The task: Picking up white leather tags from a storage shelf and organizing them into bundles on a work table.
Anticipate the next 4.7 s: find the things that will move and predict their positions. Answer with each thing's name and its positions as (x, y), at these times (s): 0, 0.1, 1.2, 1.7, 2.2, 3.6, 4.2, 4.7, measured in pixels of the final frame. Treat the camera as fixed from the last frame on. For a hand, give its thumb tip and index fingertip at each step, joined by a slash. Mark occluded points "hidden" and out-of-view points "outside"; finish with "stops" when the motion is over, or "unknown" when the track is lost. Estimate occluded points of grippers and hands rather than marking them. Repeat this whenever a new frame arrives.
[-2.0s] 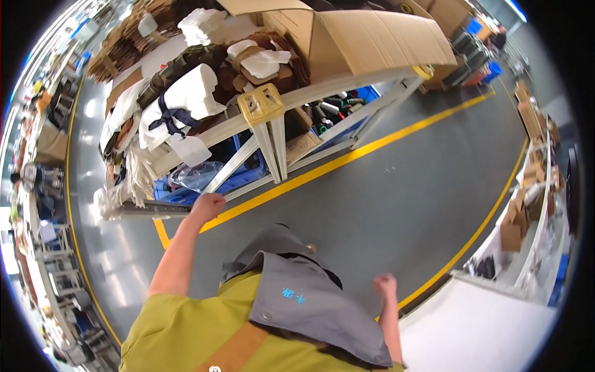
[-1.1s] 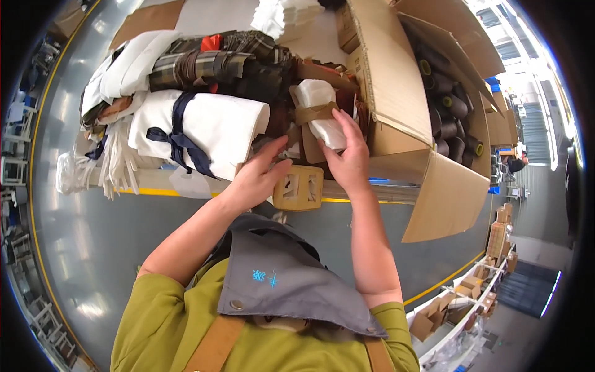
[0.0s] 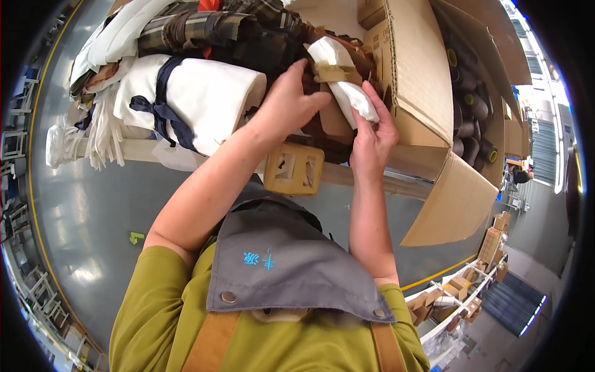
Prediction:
small stack of soft white fabric pieces: (341, 78) (338, 74) (336, 83) (337, 90) (348, 113) (141, 147) (130, 137) (384, 148)
brown leather bundle tied with tan strip: (333, 107) (331, 104) (327, 99) (329, 99) (331, 91) (345, 94) stops
left hand: (330, 99)/(312, 69) (323, 88)/(309, 67) (325, 93)/(308, 67) (315, 94)/(304, 66) (314, 98)/(304, 65) (98, 148)/(114, 92) (107, 144)/(105, 112) (313, 169)/(315, 125)
right hand: (353, 109)/(363, 85) (353, 102)/(363, 79) (338, 109)/(349, 93) (342, 119)/(352, 102) (352, 142)/(361, 127) (342, 136)/(346, 107) (325, 114)/(326, 84) (362, 161)/(366, 138)

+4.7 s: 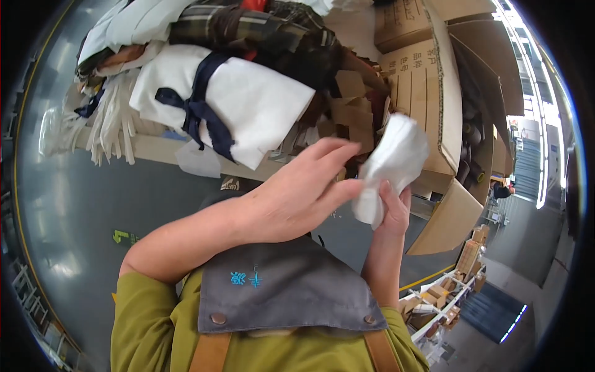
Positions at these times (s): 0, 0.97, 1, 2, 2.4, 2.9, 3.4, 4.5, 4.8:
small stack of soft white fabric pieces: (392, 167) (355, 145) (355, 146) (382, 160) (383, 173) (367, 173) (375, 205) (363, 166) (370, 179)
stack of white tags tied with black ribbon: (315, 135) (312, 131) (312, 132) (334, 111) (335, 114) (340, 108) (320, 113) (319, 112) (305, 123)
brown leather bundle tied with tan strip: (351, 110) (351, 110) (351, 110) (351, 110) (351, 110) (351, 110) (351, 110) (319, 135) (322, 134)
left hand: (355, 188)/(352, 147) (331, 129)/(320, 134) (332, 130)/(319, 134) (347, 145)/(311, 105) (348, 145)/(321, 104) (343, 149)/(319, 102) (340, 133)/(319, 102) (329, 147)/(318, 112) (307, 166)/(308, 128)
right hand: (382, 181)/(383, 159) (359, 126)/(365, 114) (360, 127)/(365, 115) (399, 159)/(386, 135) (398, 177)/(387, 148) (364, 189)/(367, 163) (375, 217)/(375, 193) (378, 160)/(358, 146) (378, 188)/(365, 160)

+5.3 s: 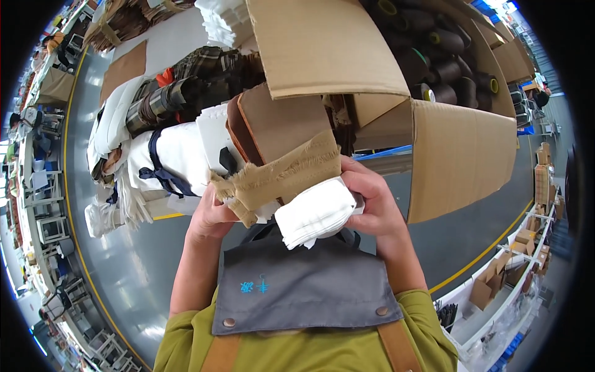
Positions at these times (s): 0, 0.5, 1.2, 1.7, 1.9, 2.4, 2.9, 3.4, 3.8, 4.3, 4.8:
small stack of soft white fabric pieces: (316, 212) (377, 203) (389, 162) (348, 116) (330, 131) (350, 138) (321, 227) (365, 244) (383, 265) (377, 277) (369, 277)
stack of white tags tied with black ribbon: (226, 153) (258, 163) (279, 223) (185, 222) (145, 223) (152, 199) (199, 205) (290, 247) (351, 279) (348, 292) (336, 291)
brown leather bundle tied with tan strip: (288, 149) (318, 164) (346, 121) (308, 86) (306, 84) (311, 107) stops
left hand: (241, 214)/(253, 175) (258, 219)/(262, 161) (252, 256)/(275, 205) (173, 281)/(166, 223) (151, 269)/(150, 219) (144, 246)/(167, 184) (186, 261)/(202, 193) (249, 266)/(297, 230) (346, 302)/(352, 270) (348, 320)/(351, 285) (336, 318)/(337, 287)
right hand: (330, 226)/(322, 192) (353, 219)/(350, 171) (395, 153)/(370, 134) (350, 117)/(344, 101) (322, 127)/(330, 116) (346, 140)/(358, 118) (319, 241)/(322, 214) (365, 248)/(368, 228) (381, 267)/(383, 253) (366, 287)/(369, 271) (356, 287)/(359, 271)

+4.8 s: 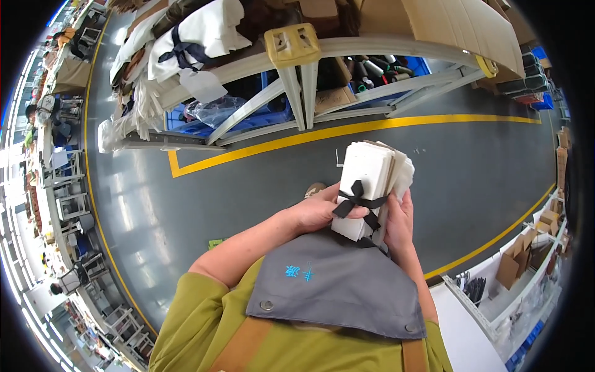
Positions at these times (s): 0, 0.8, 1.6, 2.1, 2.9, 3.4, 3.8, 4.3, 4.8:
small stack of soft white fabric pieces: (402, 177) (477, 207) hidden hidden outside hidden hidden hidden hidden
stack of white tags tied with black ribbon: (364, 191) (469, 206) (527, 177) (528, 95) outside hidden hidden hidden hidden
left hand: (368, 210)/(365, 187) (483, 219)/(472, 200) (539, 176)/(532, 165) (536, 99)/(525, 91) outside unknown
right hand: (388, 190)/(390, 173) (472, 212)/(468, 199) (525, 189)/(520, 180) (537, 101)/(523, 98) outside unknown

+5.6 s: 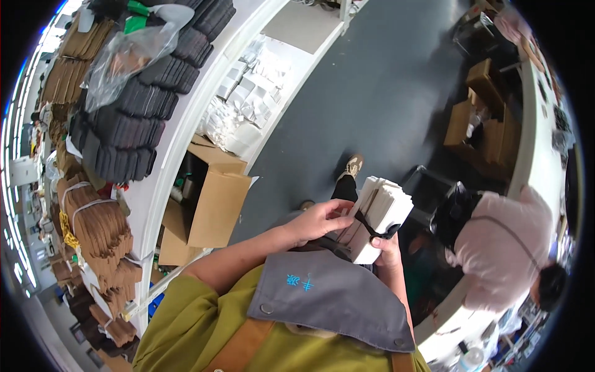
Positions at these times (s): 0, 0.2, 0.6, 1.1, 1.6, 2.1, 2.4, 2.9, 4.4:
small stack of soft white fabric pieces: (357, 206) (372, 163) (384, 153) (366, 154) (360, 163) (354, 164) (354, 166) (343, 189) (341, 185)
stack of white tags tied with black ribbon: (378, 220) (393, 170) (401, 148) (384, 151) (378, 159) (373, 161) (372, 163) (357, 185) (356, 182)
left hand: (351, 221)/(354, 205) (360, 167)/(359, 161) (340, 165)/(340, 167) (357, 160)/(357, 156) (350, 172)/(348, 177) (326, 161)/(324, 166) (318, 163)/(314, 168) (287, 142)/(285, 144) (264, 99)/(257, 93)
right hand: (373, 242)/(370, 208) (395, 185)/(385, 165) (409, 146)/(392, 151) (396, 144)/(375, 152) (391, 155)/(373, 160) (387, 158)/(371, 160) (385, 160)/(368, 162) (369, 178)/(354, 186) (368, 176)/(352, 184)

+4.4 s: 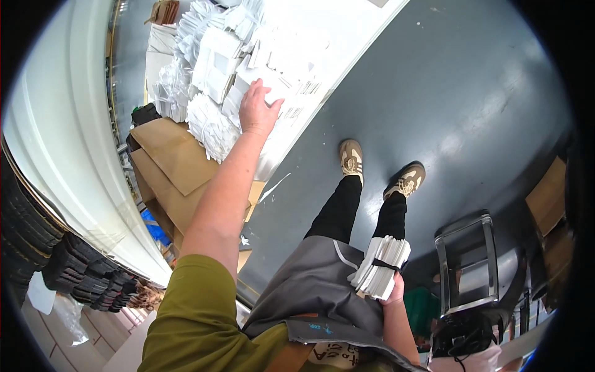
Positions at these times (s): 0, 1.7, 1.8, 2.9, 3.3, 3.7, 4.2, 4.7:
small stack of soft white fabric pieces: (364, 263) (367, 267) (368, 269) (369, 268) (369, 268) (372, 268) (392, 265) (396, 262)
stack of white tags tied with black ribbon: (384, 267) (386, 272) (386, 273) (387, 273) (387, 273) (392, 273) (413, 267) (417, 263)
left hand: (280, 101)/(268, 90) (295, 91)/(279, 67) (294, 90)/(280, 68) (290, 87)/(273, 72) (288, 89)/(276, 74) (294, 91)/(284, 77) (295, 89)/(289, 78) (296, 83)/(298, 76)

